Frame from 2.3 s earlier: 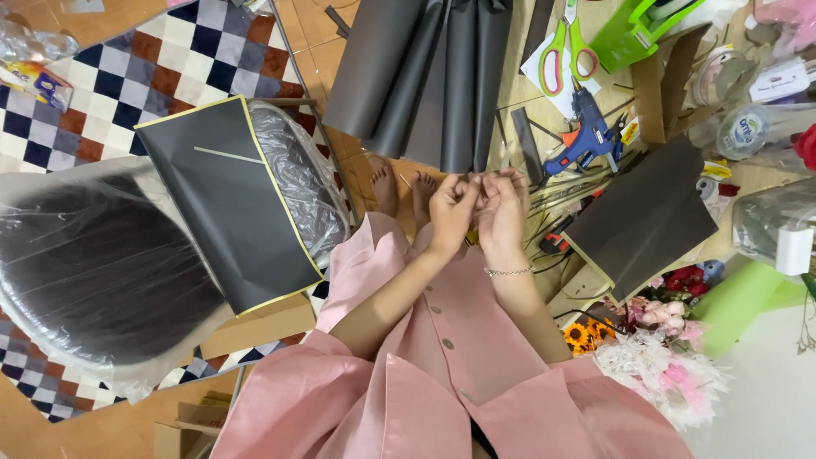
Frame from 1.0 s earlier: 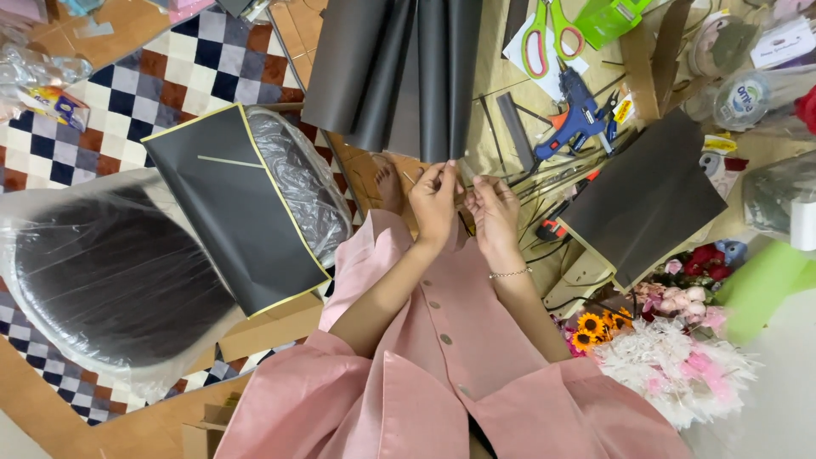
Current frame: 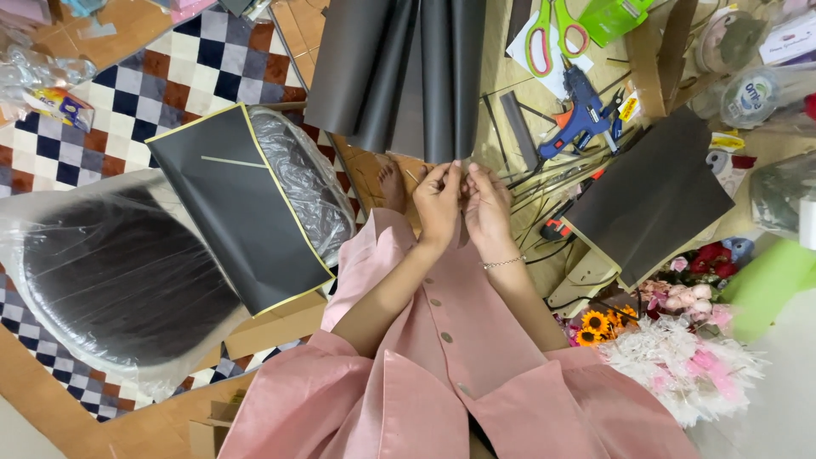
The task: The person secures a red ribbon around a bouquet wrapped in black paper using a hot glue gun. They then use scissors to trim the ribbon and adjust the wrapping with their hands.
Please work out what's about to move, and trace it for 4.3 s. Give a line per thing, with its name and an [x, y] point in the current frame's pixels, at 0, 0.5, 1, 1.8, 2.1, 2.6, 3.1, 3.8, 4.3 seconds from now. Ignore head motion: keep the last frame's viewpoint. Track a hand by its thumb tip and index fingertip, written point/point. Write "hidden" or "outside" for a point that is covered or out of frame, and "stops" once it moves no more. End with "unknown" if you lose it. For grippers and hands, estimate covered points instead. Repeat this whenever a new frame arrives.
bouquet wrapped in black paper: [402, 64] [403, 60] [406, 59] [406, 57] [406, 49] [414, 41] stops
left hand: [458, 164]/[464, 166] [461, 160]/[466, 164] [468, 159]/[472, 162] [465, 177]/[460, 176] [473, 169]/[478, 162] [474, 146]/[476, 146] stops
right hand: [468, 163]/[471, 171] [465, 156]/[467, 166] [468, 153]/[470, 163] [476, 153]/[479, 160] [475, 165]/[480, 162] [470, 159]/[477, 157] [474, 154]/[480, 148] [478, 152]/[484, 153] [476, 162]/[475, 157]

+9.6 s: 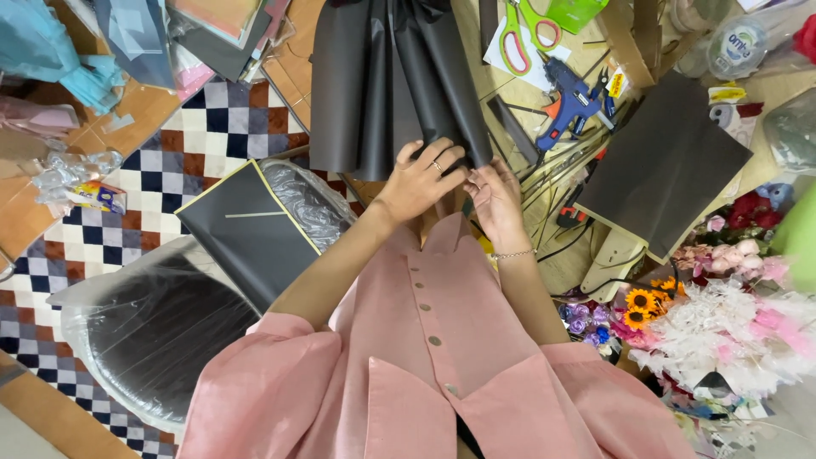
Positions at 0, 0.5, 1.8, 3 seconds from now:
left hand: [467, 170]/[461, 174] [405, 174]/[414, 162] [276, 229]/[260, 212] [300, 248]/[300, 235]
right hand: [477, 165]/[480, 161] [479, 158]/[474, 168] [557, 100]/[558, 97] [585, 24]/[602, 49]

